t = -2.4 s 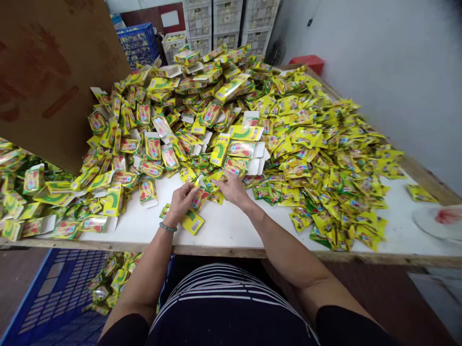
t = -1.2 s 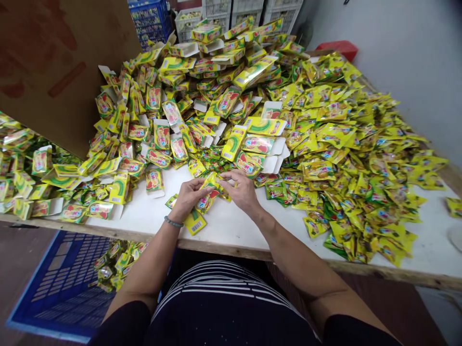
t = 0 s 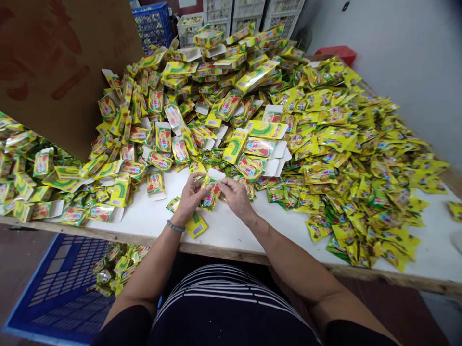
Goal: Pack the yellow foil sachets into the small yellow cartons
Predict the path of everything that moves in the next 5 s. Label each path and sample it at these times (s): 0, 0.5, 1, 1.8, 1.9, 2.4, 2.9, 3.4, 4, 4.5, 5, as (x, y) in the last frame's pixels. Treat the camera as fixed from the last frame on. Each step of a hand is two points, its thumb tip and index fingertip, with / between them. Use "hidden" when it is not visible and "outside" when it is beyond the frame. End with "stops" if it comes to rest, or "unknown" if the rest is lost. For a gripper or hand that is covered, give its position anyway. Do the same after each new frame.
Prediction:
small yellow carton: (210, 193) (207, 194) (208, 194) (196, 195) (170, 203) hidden hidden hidden hidden hidden hidden
small yellow carton: (196, 226) (196, 226) (196, 226) (196, 226) (196, 226) (193, 225) (200, 230) (200, 230) (200, 230) (202, 230) (200, 199)
yellow foil sachet: hidden hidden hidden (227, 195) (227, 195) (227, 195) (226, 191) (224, 188) (216, 187) (224, 191) (226, 190)
small green sachet: (173, 204) (173, 204) (173, 204) (176, 204) (176, 204) (177, 205) (201, 185) (203, 187) (208, 185) hidden hidden
left hand: (212, 187)/(206, 177) (207, 184)/(202, 177) (209, 185)/(204, 179) (194, 182)/(190, 178) (171, 190)/(168, 188) (177, 212)/(178, 196) (206, 192)/(201, 179) (211, 192)/(207, 188) (217, 195)/(210, 186) (195, 237)/(205, 220) (187, 197)/(197, 191)
right hand: (216, 183)/(216, 187) (215, 185)/(208, 184) (216, 183)/(212, 181) (203, 202)/(198, 179) (200, 204)/(197, 183) (198, 240)/(191, 227) (224, 193)/(229, 188) (221, 183)/(228, 183) (213, 185)/(215, 182) (216, 190)/(219, 183) (220, 188)/(221, 183)

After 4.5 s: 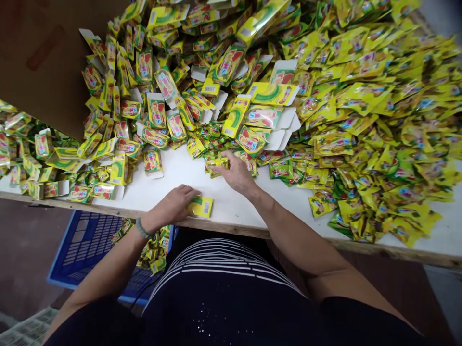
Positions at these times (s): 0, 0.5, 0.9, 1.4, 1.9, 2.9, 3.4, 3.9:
small yellow carton: (198, 206) (195, 176) (199, 172) (199, 173) (203, 179) (202, 175) (202, 176) (199, 177)
yellow foil sachet: (217, 165) (219, 165) (224, 161) (229, 158) (226, 161) (213, 155) (209, 161) hidden
left hand: (191, 212)/(201, 197) (181, 175)/(192, 168) (207, 179)/(193, 169) (203, 168)/(196, 168) (208, 173)/(208, 170) (207, 171)/(204, 160) (207, 172)/(206, 161) (206, 169)/(203, 161)
right hand: (211, 166)/(216, 159) (216, 164)/(218, 159) (219, 157)/(223, 158) (222, 155)/(230, 155) (224, 161)/(225, 158) (212, 159)/(217, 158) (212, 162)/(216, 161) (207, 166)/(202, 161)

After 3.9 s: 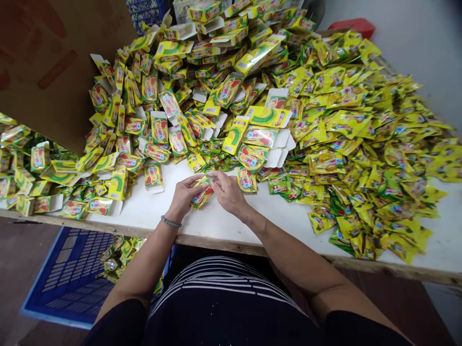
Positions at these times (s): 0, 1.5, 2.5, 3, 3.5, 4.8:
yellow foil sachet: (196, 162) (196, 162) (196, 162) (196, 162) (196, 162) (216, 174)
left hand: (210, 185)/(205, 177) (203, 182)/(195, 174) (203, 184)/(196, 177) (201, 179)/(193, 174) (150, 201)/(145, 195) (216, 175)/(203, 167)
right hand: (210, 182)/(205, 177) (206, 180)/(204, 179) (208, 189)/(203, 178) (202, 190)/(197, 173) (211, 184)/(206, 176) (219, 168)/(226, 175)

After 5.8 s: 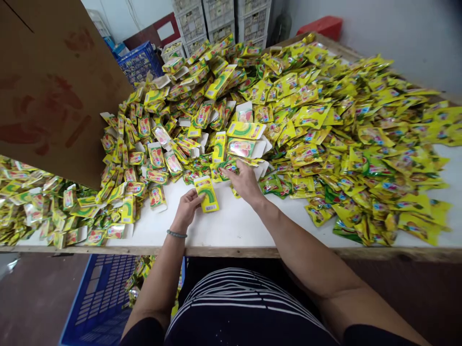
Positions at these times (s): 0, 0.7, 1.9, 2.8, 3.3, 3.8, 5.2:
small yellow carton: (207, 195) (201, 199) (206, 205) (202, 201) (199, 205) (197, 211) (185, 219)
yellow foil sachet: (227, 169) (216, 181) (214, 188) hidden hidden hidden hidden
left hand: (204, 194)/(203, 190) (209, 199)/(209, 192) (211, 202)/(211, 195) (201, 192)/(195, 181) unknown
right hand: (221, 166)/(229, 171) (212, 182)/(219, 184) (212, 190)/(216, 189) (199, 191)/(201, 190) (207, 197)/(205, 190) (207, 197)/(203, 198) (217, 189)/(217, 191)

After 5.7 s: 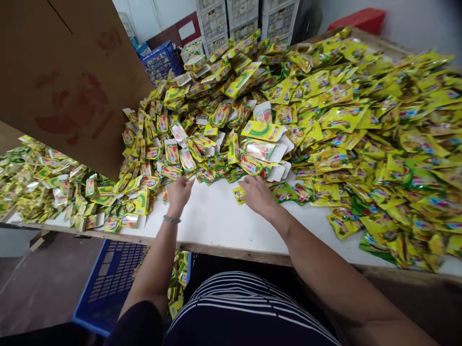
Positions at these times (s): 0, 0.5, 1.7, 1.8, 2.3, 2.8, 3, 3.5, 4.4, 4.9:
small yellow carton: (166, 193) (166, 193) (166, 193) (171, 193) (203, 218) (214, 199) (218, 197) (217, 198) (218, 196) (220, 197)
yellow foil sachet: (240, 194) (231, 189) (224, 194) (225, 194) (225, 196) (236, 179) (238, 181) (236, 172) stops
right hand: (242, 194)/(239, 189) (229, 193)/(229, 188) (218, 195)/(221, 191) (220, 195)/(222, 189) (223, 198)/(222, 190) (229, 181)/(230, 176) (231, 185)/(231, 178) (229, 174)/(235, 176) (231, 178)/(238, 180) (232, 175)/(240, 179)

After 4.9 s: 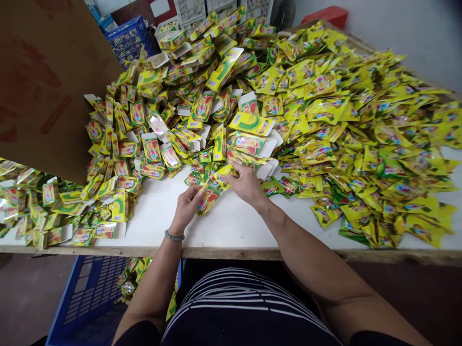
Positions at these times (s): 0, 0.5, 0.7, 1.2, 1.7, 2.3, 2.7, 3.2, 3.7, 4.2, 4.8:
small yellow carton: (209, 196) (207, 197) (206, 199) (204, 201) (204, 203) (201, 205) (194, 198) (197, 200) (195, 202) (199, 201) (192, 203)
yellow foil sachet: (224, 174) (224, 174) (224, 175) (211, 182) (210, 184) hidden hidden hidden hidden hidden hidden
left hand: (204, 192)/(206, 189) (204, 191)/(205, 187) (203, 191)/(205, 188) (211, 198)/(207, 187) (210, 197)/(207, 188) (208, 196)/(205, 188) (197, 189)/(192, 179) (196, 188)/(194, 182) (196, 189)/(189, 183) (200, 191)/(195, 184) (195, 190)/(192, 184)
right hand: (220, 173)/(229, 177) (219, 172)/(231, 177) (216, 175)/(230, 180) (208, 179)/(214, 180) (209, 183)/(212, 187) (203, 187)/(202, 196) (199, 188)/(202, 191) (203, 189)/(199, 180) (200, 187)/(196, 186) (203, 185)/(201, 187) (198, 199)/(191, 186)

